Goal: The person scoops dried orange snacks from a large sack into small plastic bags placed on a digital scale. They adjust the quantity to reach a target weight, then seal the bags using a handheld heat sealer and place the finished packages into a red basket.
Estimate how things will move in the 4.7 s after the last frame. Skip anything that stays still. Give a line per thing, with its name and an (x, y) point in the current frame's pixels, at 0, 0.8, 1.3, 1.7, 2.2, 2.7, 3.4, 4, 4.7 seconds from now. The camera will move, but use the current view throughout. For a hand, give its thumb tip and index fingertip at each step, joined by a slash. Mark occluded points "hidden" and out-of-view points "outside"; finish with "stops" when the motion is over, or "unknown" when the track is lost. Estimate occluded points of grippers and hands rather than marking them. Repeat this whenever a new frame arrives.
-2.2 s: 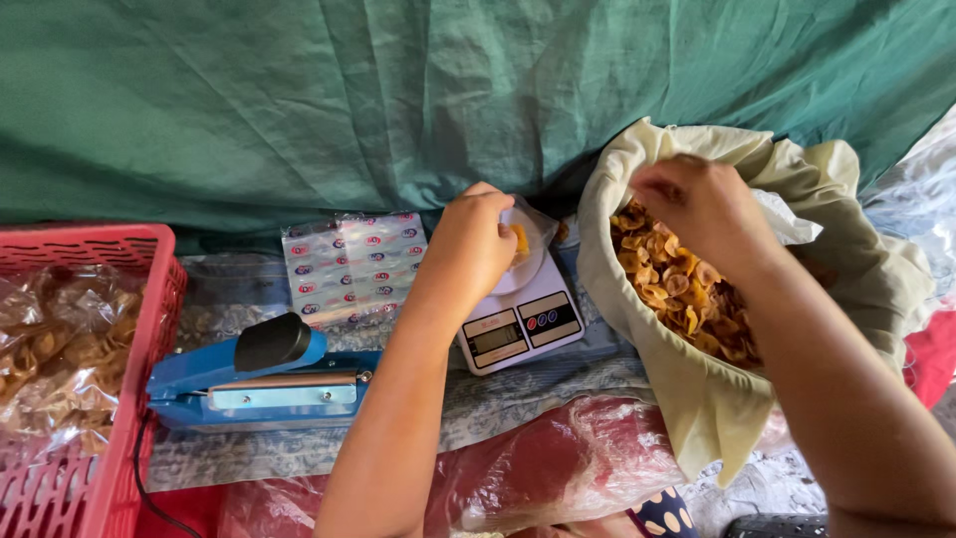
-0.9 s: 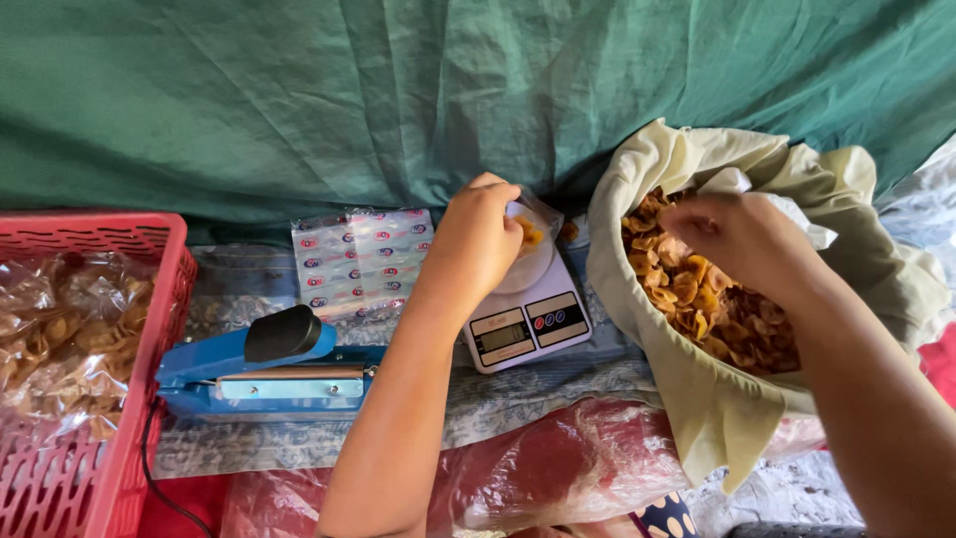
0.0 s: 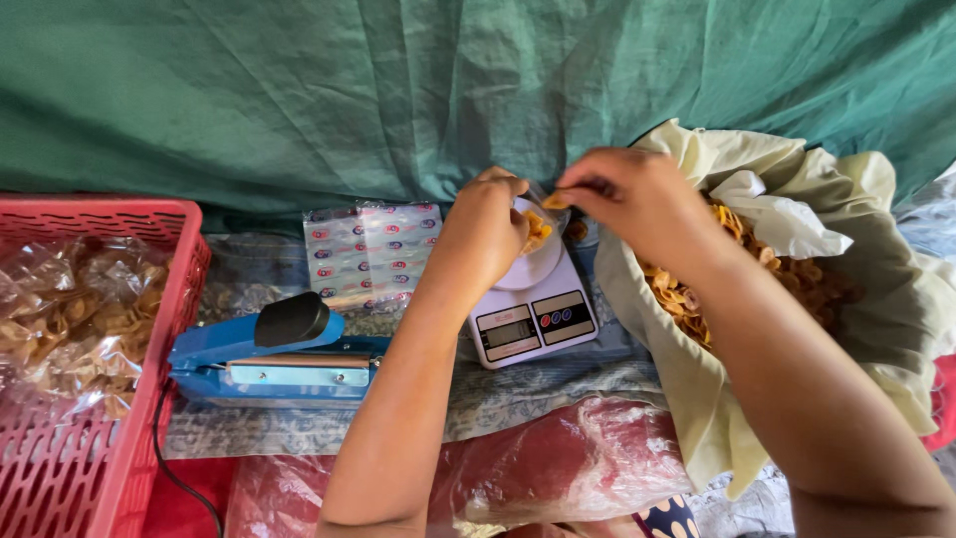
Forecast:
small clear plastic snack bag: (538, 227) (538, 214) (530, 242) (542, 247) (544, 250) (533, 244) (563, 191) stops
left hand: (513, 213)/(525, 181) (511, 206)/(525, 175) (504, 244)/(512, 245) (524, 261)/(526, 264) (513, 270)/(530, 260) (488, 258)/(492, 250) (548, 176)/(527, 103) (521, 146)/(535, 150) (530, 136)/(514, 101)
right hand: (568, 200)/(567, 184) (646, 223)/(645, 209) (673, 229)/(673, 217) (695, 228)/(683, 211) (655, 248)/(646, 223) (576, 260)/(578, 251) (620, 170)/(638, 107) (599, 155)/(591, 150) (590, 145)/(583, 143)

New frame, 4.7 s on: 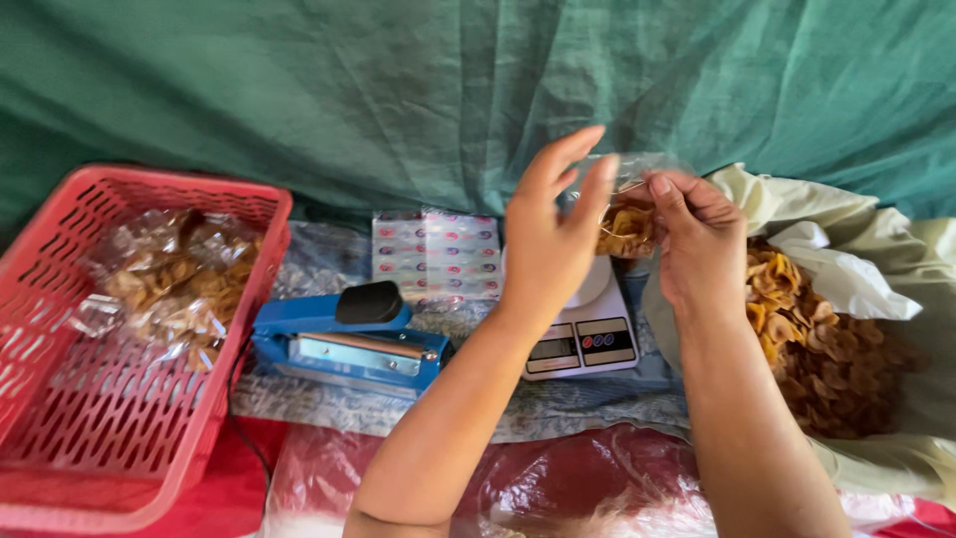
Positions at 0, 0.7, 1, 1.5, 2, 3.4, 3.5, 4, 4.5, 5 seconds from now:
small clear plastic snack bag: (627, 214) (337, 204) (339, 213) (352, 197) (415, 200) (438, 210) (440, 212) (434, 191) (389, 211) (397, 212)
blue heat sealer: (353, 344) (353, 344) (353, 344) (353, 344) (341, 343) (322, 324) stops
left hand: (609, 168)/(598, 136) (500, 349)/(487, 323) (503, 357)/(497, 327) (493, 320)/(480, 285) (406, 400)/(423, 298) (438, 276)/(381, 235) (451, 251)/(390, 212) (415, 186)/(388, 174) (459, 296)/(455, 253) (457, 276)/(458, 271)
right hand: (659, 182)/(652, 178) (361, 184)/(353, 184) (369, 192)/(361, 186) (377, 181)/(365, 181) (445, 176)/(433, 179) (467, 181)/(455, 179) (471, 182)/(458, 180) (463, 170)/(453, 168) (417, 180)/(409, 176) (490, 266)/(480, 257)

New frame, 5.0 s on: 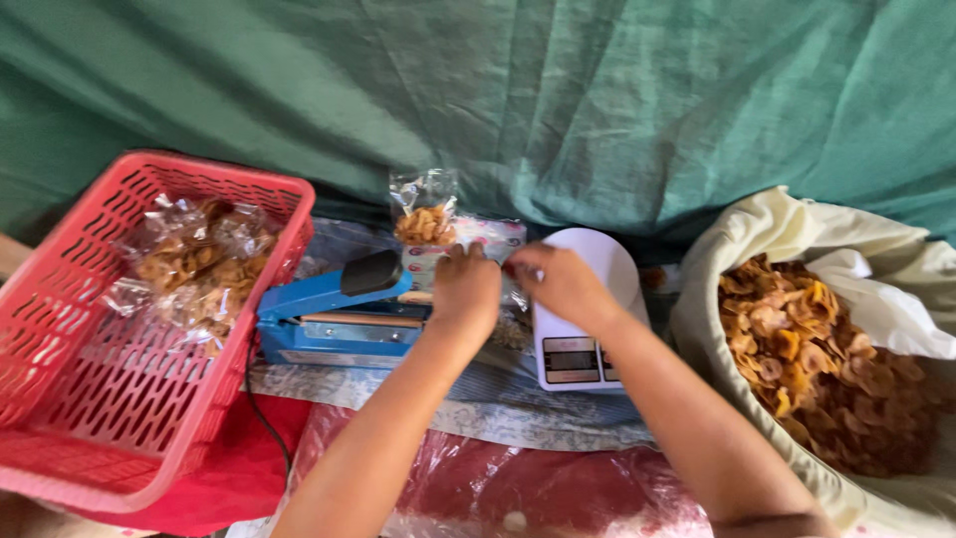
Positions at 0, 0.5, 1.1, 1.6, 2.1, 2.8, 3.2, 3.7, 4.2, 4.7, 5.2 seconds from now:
small clear plastic snack bag: hidden (501, 314) (621, 207) (619, 230) (597, 252) (686, 264) (702, 286) (721, 287) (709, 277) (709, 283) (699, 275)
left hand: (483, 282)/(484, 277) (480, 279)/(483, 271) (552, 216)/(585, 221) (596, 230)/(575, 259) (604, 245)/(583, 272) (659, 280)/(677, 267) (699, 269)/(698, 266) (712, 272)/(733, 258) (703, 276)/(720, 243) (701, 278)/(717, 245) (691, 283)/(705, 242)
right hand: (517, 275)/(508, 265) (510, 312)/(511, 306) (676, 230)/(660, 225) (669, 239)/(656, 233) (595, 278)/(615, 252) (709, 269)/(705, 240) (792, 344)/(808, 321) (803, 297)/(805, 285) (825, 279)/(820, 260) (807, 334)/(813, 324) (807, 280)/(811, 265)

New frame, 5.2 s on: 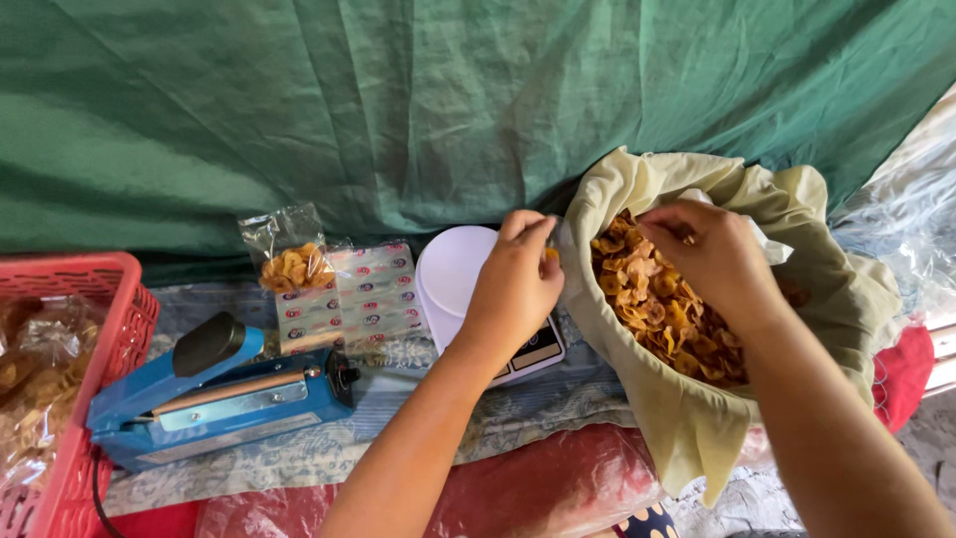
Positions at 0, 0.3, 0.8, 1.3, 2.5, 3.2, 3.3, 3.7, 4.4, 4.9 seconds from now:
left hand: (550, 263)/(553, 221) (544, 263)/(547, 223) (551, 269)/(553, 225) (539, 264)/(541, 223) (539, 261)/(540, 219) (534, 257)/(534, 215) (536, 259)/(537, 216) (544, 268)/(547, 220) (541, 267)/(546, 225) (547, 246)/(539, 247)
right hand: (648, 233)/(650, 218) (663, 293)/(673, 280) (575, 246)/(577, 237) (654, 283)/(656, 263) (655, 255)/(648, 240) (623, 258)/(619, 247) (618, 250)/(616, 234) (567, 265)/(558, 254) (568, 246)/(562, 238) (560, 243)/(550, 224)

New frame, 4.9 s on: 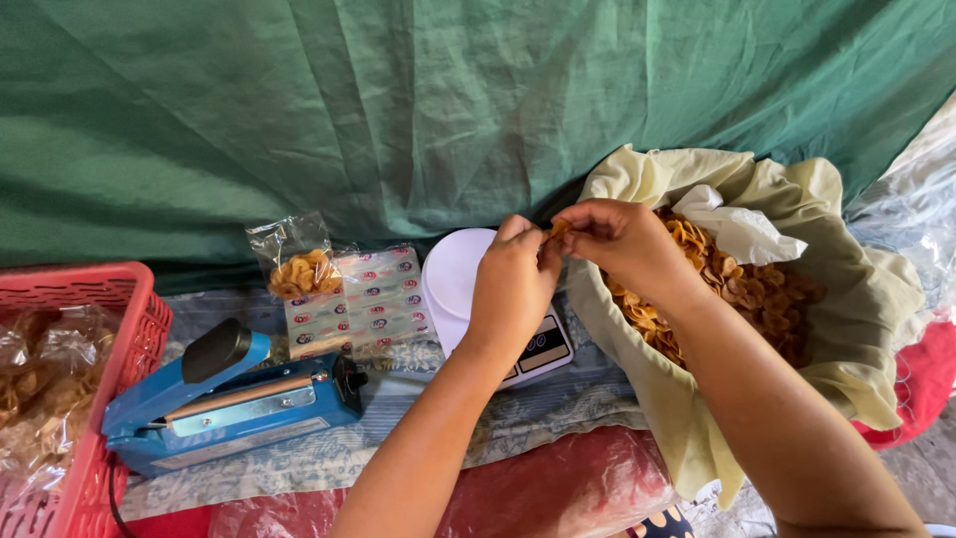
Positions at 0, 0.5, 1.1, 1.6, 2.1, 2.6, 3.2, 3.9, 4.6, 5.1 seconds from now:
small clear plastic snack bag: (551, 254) (543, 254) (499, 250) (501, 248) (535, 249) (545, 263) stops
orange snack chip: (559, 229) (537, 219) (512, 216) hidden hidden hidden hidden hidden hidden hidden
left hand: (554, 244)/(546, 245) (534, 230)/(529, 230) (490, 233)/(493, 216) (465, 230)/(480, 208) (511, 244)/(522, 221) (522, 260)/(530, 230) (516, 258)/(523, 230) stops
right hand: (568, 241)/(557, 223) (558, 226)/(554, 192) (521, 214)/(524, 203) (527, 245)/(529, 244) (650, 279)/(643, 266) (637, 253)/(636, 241) (668, 286)/(645, 258) (636, 225)/(633, 209) (609, 222)/(604, 203) (676, 279)/(683, 267)

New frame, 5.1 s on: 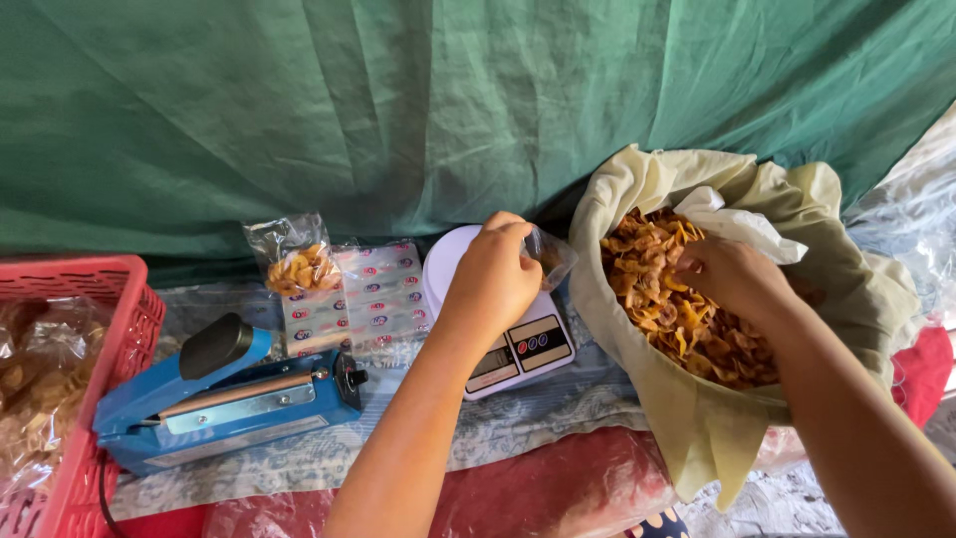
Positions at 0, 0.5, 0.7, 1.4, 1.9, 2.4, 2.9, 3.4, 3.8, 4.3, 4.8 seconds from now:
orange snack chip: hidden hidden hidden hidden hidden hidden hidden hidden (657, 233) (684, 220) (700, 219)
right hand: (677, 278)/(684, 266) (577, 239)/(574, 220) (660, 226)/(657, 218) (581, 238)/(574, 216) (634, 283)/(623, 270) (611, 230)/(606, 223) (631, 260)/(625, 251) (673, 272)/(669, 265) (687, 230)/(670, 226) (702, 223)/(695, 217) (728, 216)/(710, 224)

